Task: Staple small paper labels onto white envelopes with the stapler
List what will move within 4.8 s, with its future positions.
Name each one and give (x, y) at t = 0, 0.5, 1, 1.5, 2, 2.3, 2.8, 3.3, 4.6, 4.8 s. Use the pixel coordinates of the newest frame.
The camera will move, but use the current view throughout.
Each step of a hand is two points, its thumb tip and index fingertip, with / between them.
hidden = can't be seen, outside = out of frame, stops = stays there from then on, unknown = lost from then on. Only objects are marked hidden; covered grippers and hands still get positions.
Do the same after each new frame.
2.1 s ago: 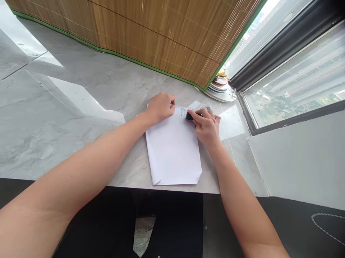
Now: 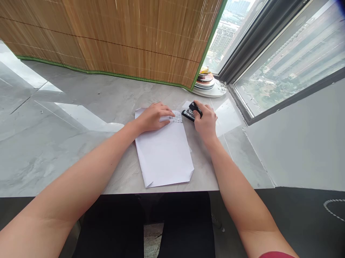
black stapler with orange button: (192, 113) (200, 114) (200, 114) (200, 114) (200, 114) (200, 114) (200, 114) (200, 114) (200, 114) (190, 111)
left hand: (169, 121)/(175, 118) (165, 108)/(170, 108) (172, 117)/(174, 111) (172, 117)/(174, 115) (172, 118)/(173, 116) (171, 119)/(174, 116) (170, 118)/(174, 116) (172, 118)/(172, 115) (169, 117)/(170, 118) (167, 117)/(171, 117)
right hand: (196, 111)/(193, 102) (181, 114)/(182, 106) (179, 115)/(176, 113) (176, 114)/(175, 114) (174, 120)/(173, 116) (175, 121)/(172, 117) (177, 121)/(173, 118) (176, 120)/(174, 119) (177, 116)/(180, 116) (191, 108)/(189, 110)

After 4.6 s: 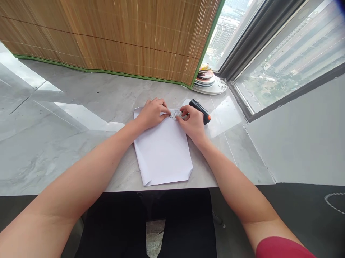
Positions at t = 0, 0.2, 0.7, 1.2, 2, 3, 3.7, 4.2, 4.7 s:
black stapler with orange button: (201, 112) (190, 109) (195, 108) (198, 109) (176, 126) (229, 156) stops
white paper stack with folded corners: (163, 147) (165, 145) (165, 145) (164, 143) (168, 143) (204, 143) (202, 143) (189, 141) (128, 148)
left hand: (168, 115)/(170, 116) (166, 115)/(170, 115) (170, 119)/(173, 119) (167, 119)/(169, 121) (135, 91)/(132, 97) (135, 94)/(130, 97) (134, 94)/(128, 97) (125, 87)/(118, 96) (78, 104)/(76, 101)
right hand: (177, 114)/(179, 113) (191, 106)/(189, 107) (189, 109)/(193, 110) (192, 113)/(194, 108) (168, 126)/(169, 122) (216, 123)/(222, 130) (217, 120)/(219, 129) (185, 114)/(185, 105) (123, 114)/(133, 107)

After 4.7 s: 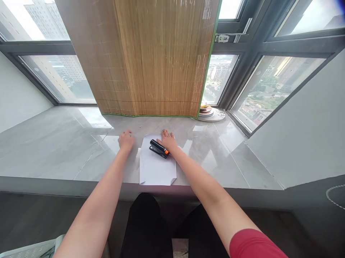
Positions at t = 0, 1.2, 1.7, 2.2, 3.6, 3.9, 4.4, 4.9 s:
black stapler with orange button: (159, 149) (159, 149) (149, 148) (179, 147) (182, 148) stops
white paper stack with folded corners: (157, 161) (146, 161) (151, 161) (180, 159) stops
left hand: (135, 134)/(133, 132) (123, 140)/(123, 140) (124, 139)/(123, 140) (124, 139)/(122, 140) (173, 156)/(170, 148) (174, 157)/(167, 142) (174, 157)/(168, 143) (173, 159)/(169, 145)
right hand: (156, 138)/(160, 133) (186, 139)/(186, 146) (149, 153)/(153, 152) (180, 152)/(182, 147) (193, 145)/(187, 144) (192, 146)/(185, 142) (199, 147)/(192, 148) (195, 145)/(191, 145)

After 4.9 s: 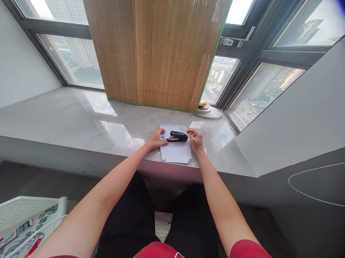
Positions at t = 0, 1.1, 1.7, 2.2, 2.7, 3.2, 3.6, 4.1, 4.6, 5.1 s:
black stapler with orange button: (177, 137) (168, 144) (176, 139) stops
short strip of staples: hidden hidden (154, 151) (175, 144) (195, 136) (196, 124) stops
short strip of staples: (153, 121) (153, 121) (153, 121) (153, 121) (153, 121) (153, 121) (153, 121) (154, 123) (155, 125) (157, 127)
left hand: (168, 144)/(166, 132) (152, 135)/(159, 129) (150, 138)/(160, 136) (160, 137)/(171, 140) (149, 140)/(145, 134) (150, 141)/(146, 135) (150, 141)/(147, 135) (148, 125)/(153, 119) (147, 128)/(155, 125) (155, 128)/(158, 128)
right hand: (189, 134)/(185, 134) (172, 152)/(162, 149) (176, 139)/(180, 138) (162, 154)/(160, 151) (195, 135)/(196, 139) (198, 125)/(196, 125) (197, 131)/(196, 134) (197, 132)/(195, 135) stops

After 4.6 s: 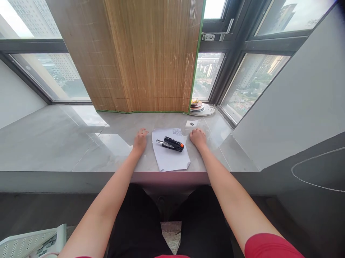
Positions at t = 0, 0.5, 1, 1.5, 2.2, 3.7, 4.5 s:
short strip of staples: (148, 132) (150, 135) (152, 136) (154, 138) (157, 141) hidden hidden
left hand: (141, 137)/(149, 132) (148, 136)/(152, 135) (153, 138)/(155, 137) (153, 139)/(157, 138) (155, 141)/(158, 142) (160, 144)/(163, 144) (160, 143)/(160, 142)
right hand: (193, 132)/(191, 135) (191, 134)/(190, 135) (173, 144)/(174, 139) (172, 147)/(172, 145) (172, 146)/(171, 144) (172, 147)/(172, 144) (174, 144)/(173, 142)

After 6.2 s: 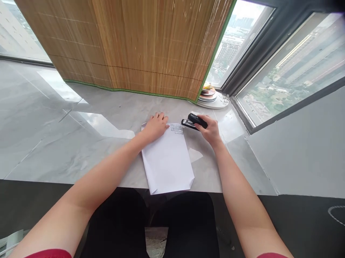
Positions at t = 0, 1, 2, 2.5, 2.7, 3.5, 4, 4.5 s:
black stapler with orange button: (195, 122) (190, 127) (191, 128) (191, 127) (191, 128) (187, 129) stops
left hand: (167, 122)/(167, 122) (172, 129)/(177, 128) (174, 132)/(179, 133) (173, 131)/(178, 133) (173, 130)/(177, 132) (173, 129)/(176, 128) (174, 128)/(177, 129) (171, 127)/(176, 128)
right hand: (195, 123)/(194, 118) (189, 128)/(186, 124) (189, 129)/(187, 125) (189, 128)/(187, 125) (189, 129)/(186, 126) (185, 130)/(179, 124) (185, 131)/(178, 126) (183, 132)/(177, 125)

